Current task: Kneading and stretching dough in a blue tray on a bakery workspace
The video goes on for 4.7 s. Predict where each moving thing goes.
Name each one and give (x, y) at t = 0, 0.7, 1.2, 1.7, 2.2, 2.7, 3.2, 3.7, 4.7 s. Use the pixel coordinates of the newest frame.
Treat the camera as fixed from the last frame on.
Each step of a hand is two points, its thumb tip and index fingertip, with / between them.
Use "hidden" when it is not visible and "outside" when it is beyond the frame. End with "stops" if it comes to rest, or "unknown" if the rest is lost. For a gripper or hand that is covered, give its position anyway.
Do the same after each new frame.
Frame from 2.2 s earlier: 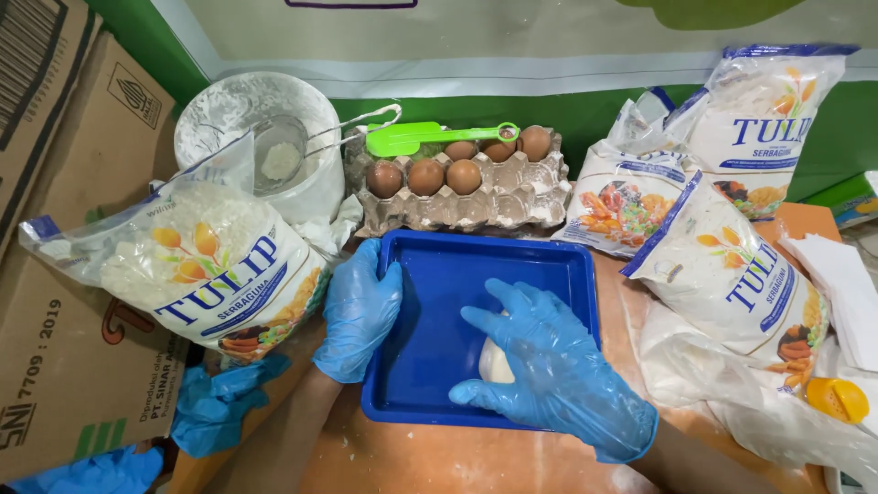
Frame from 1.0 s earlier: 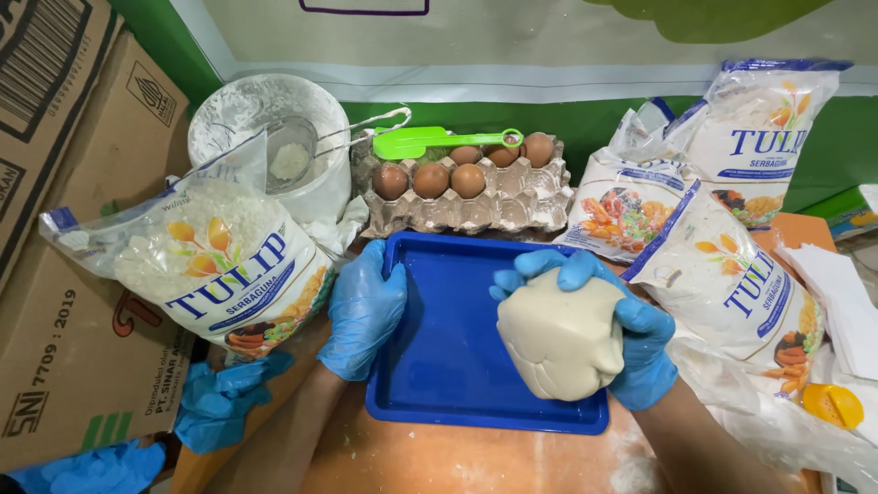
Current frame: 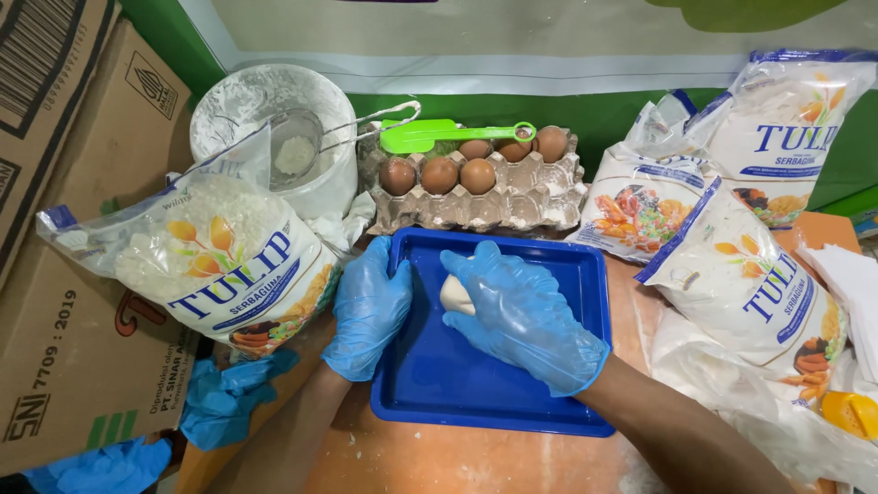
white dough: (469, 294) (506, 324) (485, 306) (454, 289) (571, 348) (484, 317) (504, 334) (445, 296) (540, 351)
right hand: (449, 318)/(448, 258) (471, 369)/(483, 286) (464, 341)/(478, 260) (428, 322)/(439, 243) (551, 374)/(568, 296) (410, 328)/(418, 268) (492, 410)/(525, 292) (400, 341)/(413, 244) (514, 381)/(536, 308)

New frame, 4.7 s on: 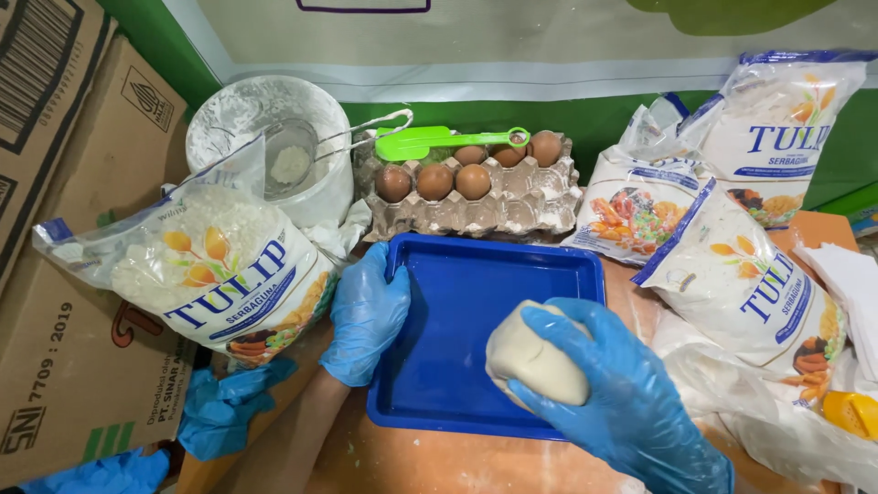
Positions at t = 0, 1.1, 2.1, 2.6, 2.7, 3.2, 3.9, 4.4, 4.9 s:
white dough: (538, 357) (470, 324) (438, 299) (537, 349) (540, 356) (488, 327) (455, 318) (501, 332) (490, 345)
right hand: (512, 388)/(533, 314) (437, 380)/(436, 277) (406, 351)/(417, 252) (506, 388)/(527, 304) (513, 394)/(529, 314) (397, 361)/(407, 262) (434, 383)/(441, 276) (478, 359)/(489, 293) (445, 396)/(453, 293)

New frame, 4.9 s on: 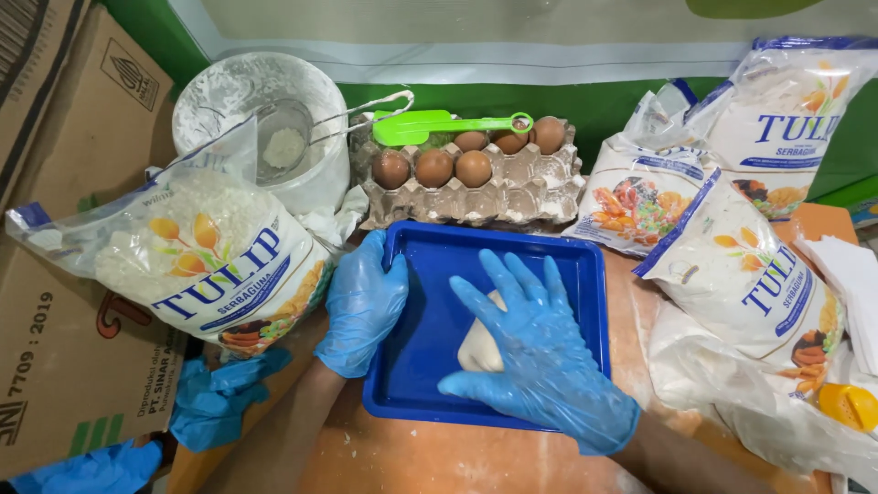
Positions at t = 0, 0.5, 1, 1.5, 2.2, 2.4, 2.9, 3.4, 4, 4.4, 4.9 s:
white dough: (491, 338) (493, 328) (454, 308) (460, 312) (505, 326) (540, 350) (485, 320) (479, 322) (436, 302) (436, 300) (497, 323)
right hand: (445, 388)/(454, 284) (468, 379)/(475, 272) (388, 353)/(408, 277) (455, 391)/(472, 263) (499, 350)/(502, 283) (520, 382)/(536, 301) (398, 358)/(416, 247) (502, 374)/(503, 270) (412, 353)/(405, 252) (425, 377)/(416, 250) (489, 367)/(488, 289)

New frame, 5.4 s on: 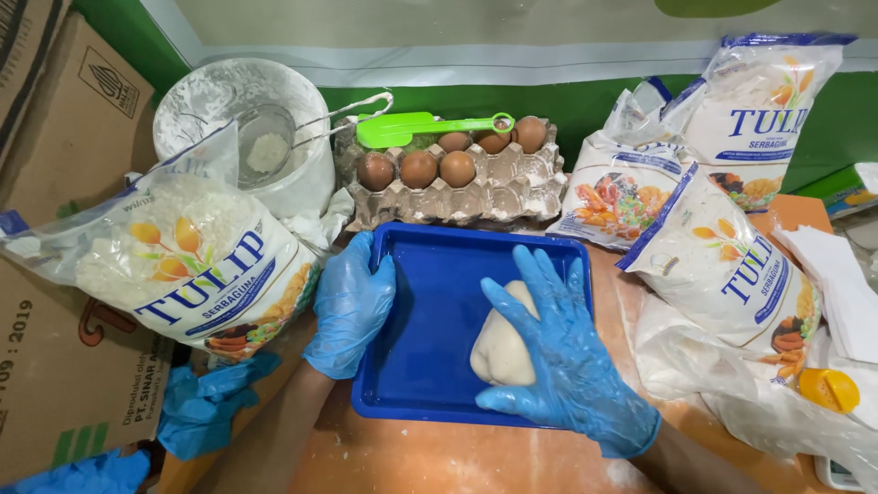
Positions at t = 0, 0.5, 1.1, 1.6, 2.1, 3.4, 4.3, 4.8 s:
white dough: (509, 339) (484, 310) (437, 305) (427, 301) (472, 324) (484, 313) (533, 351) (479, 312)
left hand: (385, 257)/(384, 256) (388, 258)/(383, 244) (387, 253)/(387, 255) (386, 255)/(385, 258) (392, 257)/(381, 272) (386, 248)/(383, 248) (389, 248)/(380, 267) (391, 242)/(396, 239)
right hand: (475, 401)/(486, 285) (359, 318)/(381, 219) (416, 375)/(394, 260) (415, 379)/(388, 283) (506, 404)/(475, 324) (443, 406)/(403, 295) (573, 472)/(527, 374) (401, 343)/(360, 248)

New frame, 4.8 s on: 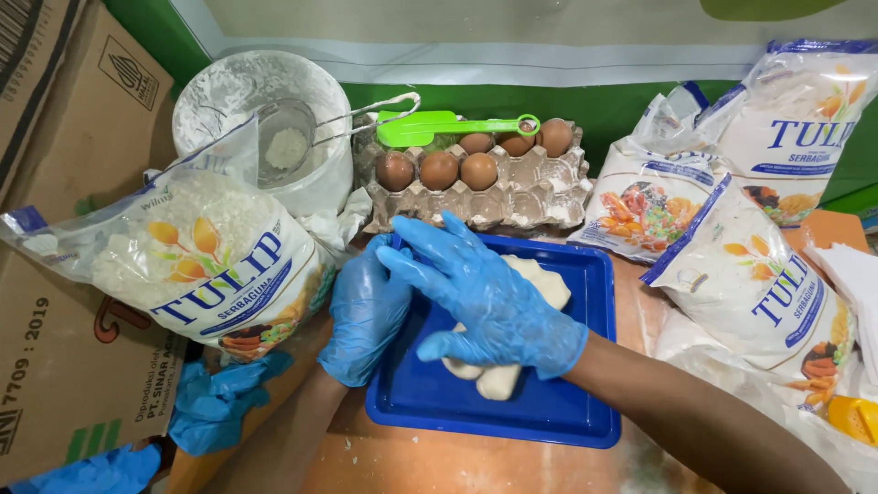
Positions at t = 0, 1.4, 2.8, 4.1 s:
white dough: (505, 327) (526, 339) (531, 355) (561, 363)
left hand: (412, 246)/(416, 241) (409, 252)/(403, 260) stops
right hand: (423, 355)/(383, 254) (458, 412)/(408, 310) (509, 410)/(465, 306) (584, 488)/(553, 385)

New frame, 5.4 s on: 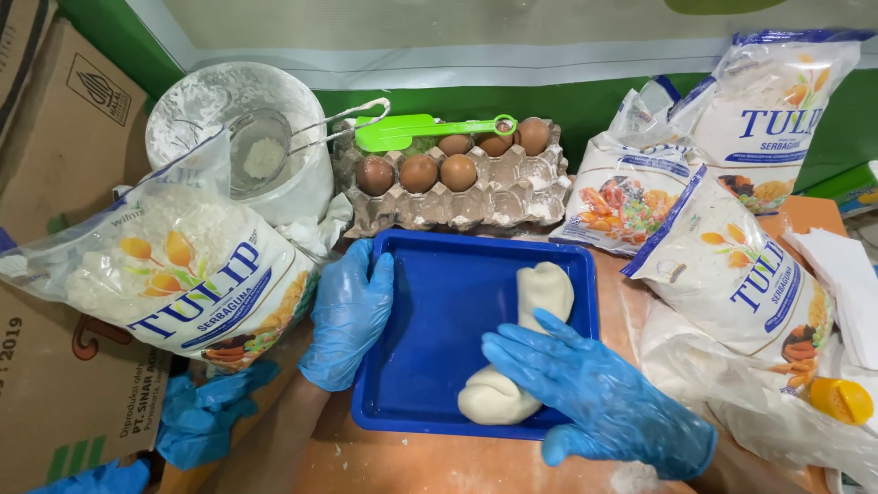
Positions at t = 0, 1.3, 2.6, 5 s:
white dough: (523, 346) (477, 323) (559, 273) (618, 202)
left hand: (386, 253)/(382, 262) (385, 252)/(383, 260) (388, 252)/(383, 262) (380, 313)/(367, 267)
right hand: (544, 464)/(495, 354) (469, 424)/(410, 335) (627, 174)/(553, 123) outside

